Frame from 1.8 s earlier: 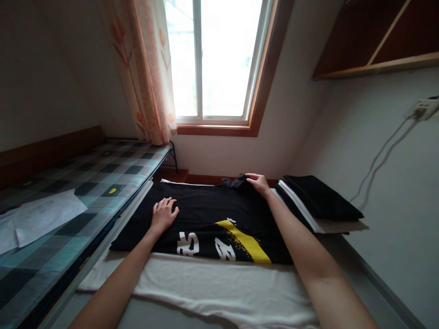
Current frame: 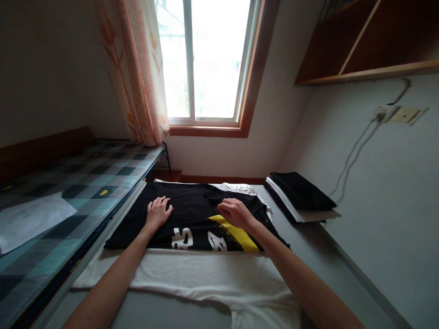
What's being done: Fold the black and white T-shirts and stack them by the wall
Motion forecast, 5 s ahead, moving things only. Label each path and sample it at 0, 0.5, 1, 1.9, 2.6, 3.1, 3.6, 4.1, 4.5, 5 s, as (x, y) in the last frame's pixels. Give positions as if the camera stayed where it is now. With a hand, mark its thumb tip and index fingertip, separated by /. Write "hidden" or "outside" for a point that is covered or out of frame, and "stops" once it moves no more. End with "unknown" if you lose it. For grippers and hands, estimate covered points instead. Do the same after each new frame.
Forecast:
left hand: (171, 206)/(170, 200) (170, 206)/(169, 200) (171, 206)/(170, 200) (171, 206)/(170, 200) (170, 206)/(170, 200) (171, 203)/(174, 199) (209, 189)/(209, 185) (214, 190)/(214, 187) stops
right hand: (221, 209)/(219, 212) (248, 202)/(250, 198) (247, 200)/(248, 195) (250, 200)/(248, 196) (250, 200)/(248, 196) (248, 200)/(249, 192) stops

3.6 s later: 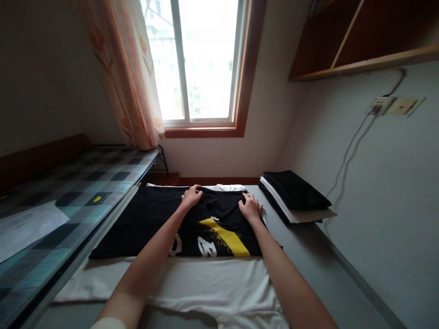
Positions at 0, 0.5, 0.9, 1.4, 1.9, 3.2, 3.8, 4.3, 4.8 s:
left hand: (201, 192)/(201, 188) (206, 192)/(207, 189) (205, 193)/(207, 187) (204, 190)/(207, 186) (212, 196)/(216, 195) (181, 189)/(186, 188) (185, 188)/(186, 187) (161, 194)/(163, 192) (137, 196)/(140, 195)
right hand: (242, 201)/(242, 194) (240, 200)/(242, 193) (241, 199)/(242, 192) (241, 199)/(242, 191) (235, 199)/(233, 196) stops

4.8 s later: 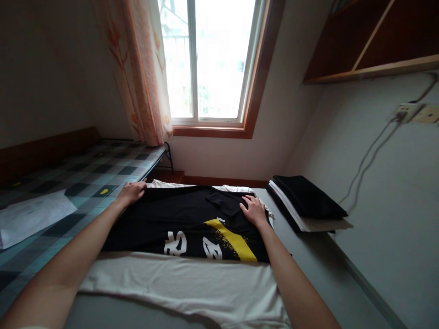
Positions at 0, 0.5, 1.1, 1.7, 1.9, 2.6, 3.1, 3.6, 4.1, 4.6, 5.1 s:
left hand: (143, 191)/(147, 190) (142, 201)/(148, 198) (143, 201)/(147, 198) (137, 199)/(143, 196) (123, 203)/(128, 199) (117, 218)/(124, 215) (135, 226)/(147, 218) (191, 223)/(200, 219) (208, 224)/(210, 224) (209, 227)/(212, 227) (209, 228)/(212, 229)
right hand: (241, 203)/(242, 198) (241, 203)/(242, 198) (250, 194)/(248, 190) (252, 193)/(248, 192) (260, 203)/(255, 201) (264, 221)/(261, 220) (265, 223)/(260, 221) (265, 221)/(260, 216) (266, 222)/(260, 218) (268, 223)/(262, 221) (269, 226)/(262, 223)

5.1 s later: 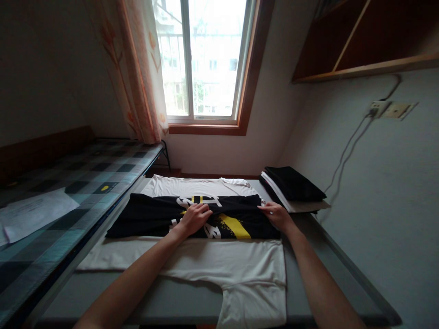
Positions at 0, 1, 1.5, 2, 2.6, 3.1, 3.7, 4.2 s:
left hand: (209, 214)/(211, 214) (124, 218)/(138, 212) (139, 197)/(138, 196) (143, 194)/(141, 196) (138, 195)/(132, 194) (138, 193)/(137, 192) (141, 198)/(138, 196) (141, 186)/(138, 187)
right hand: (262, 210)/(256, 208) (261, 211)/(254, 210) (261, 211)/(254, 209) (261, 210)/(255, 210) (260, 210)/(255, 210) (259, 210)/(255, 209) (255, 200)/(255, 193) (254, 189)/(254, 188)

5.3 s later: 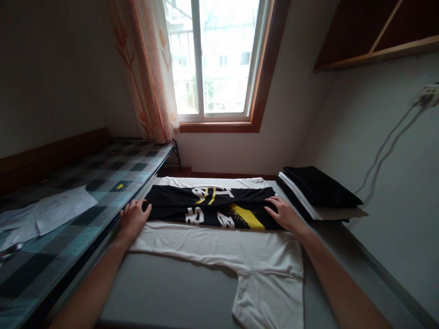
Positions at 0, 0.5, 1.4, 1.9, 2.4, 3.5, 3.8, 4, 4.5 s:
left hand: (149, 205)/(145, 202) (145, 206)/(136, 216) (142, 204)/(137, 208) (143, 206)/(143, 206) (140, 208)/(139, 209) (170, 219)/(174, 220) (171, 219)/(170, 222) (170, 214)/(166, 217) (164, 209)/(159, 197)
right hand: (266, 207)/(264, 201) (280, 217)/(286, 222) (278, 211)/(285, 215) (280, 214)/(282, 211) (281, 218)/(285, 216) (277, 218)/(282, 216) (279, 218)/(283, 216) (280, 218)/(283, 217) (252, 218)/(252, 204)

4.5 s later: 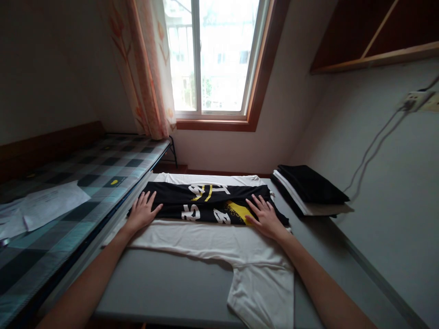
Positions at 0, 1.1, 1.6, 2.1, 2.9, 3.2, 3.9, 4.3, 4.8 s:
black T-shirt with yellow and white print: (208, 204) (208, 204) (207, 204) (213, 204) (223, 204) stops
left hand: (160, 205)/(155, 193) (149, 192)/(145, 193) (150, 192)/(146, 190) unknown

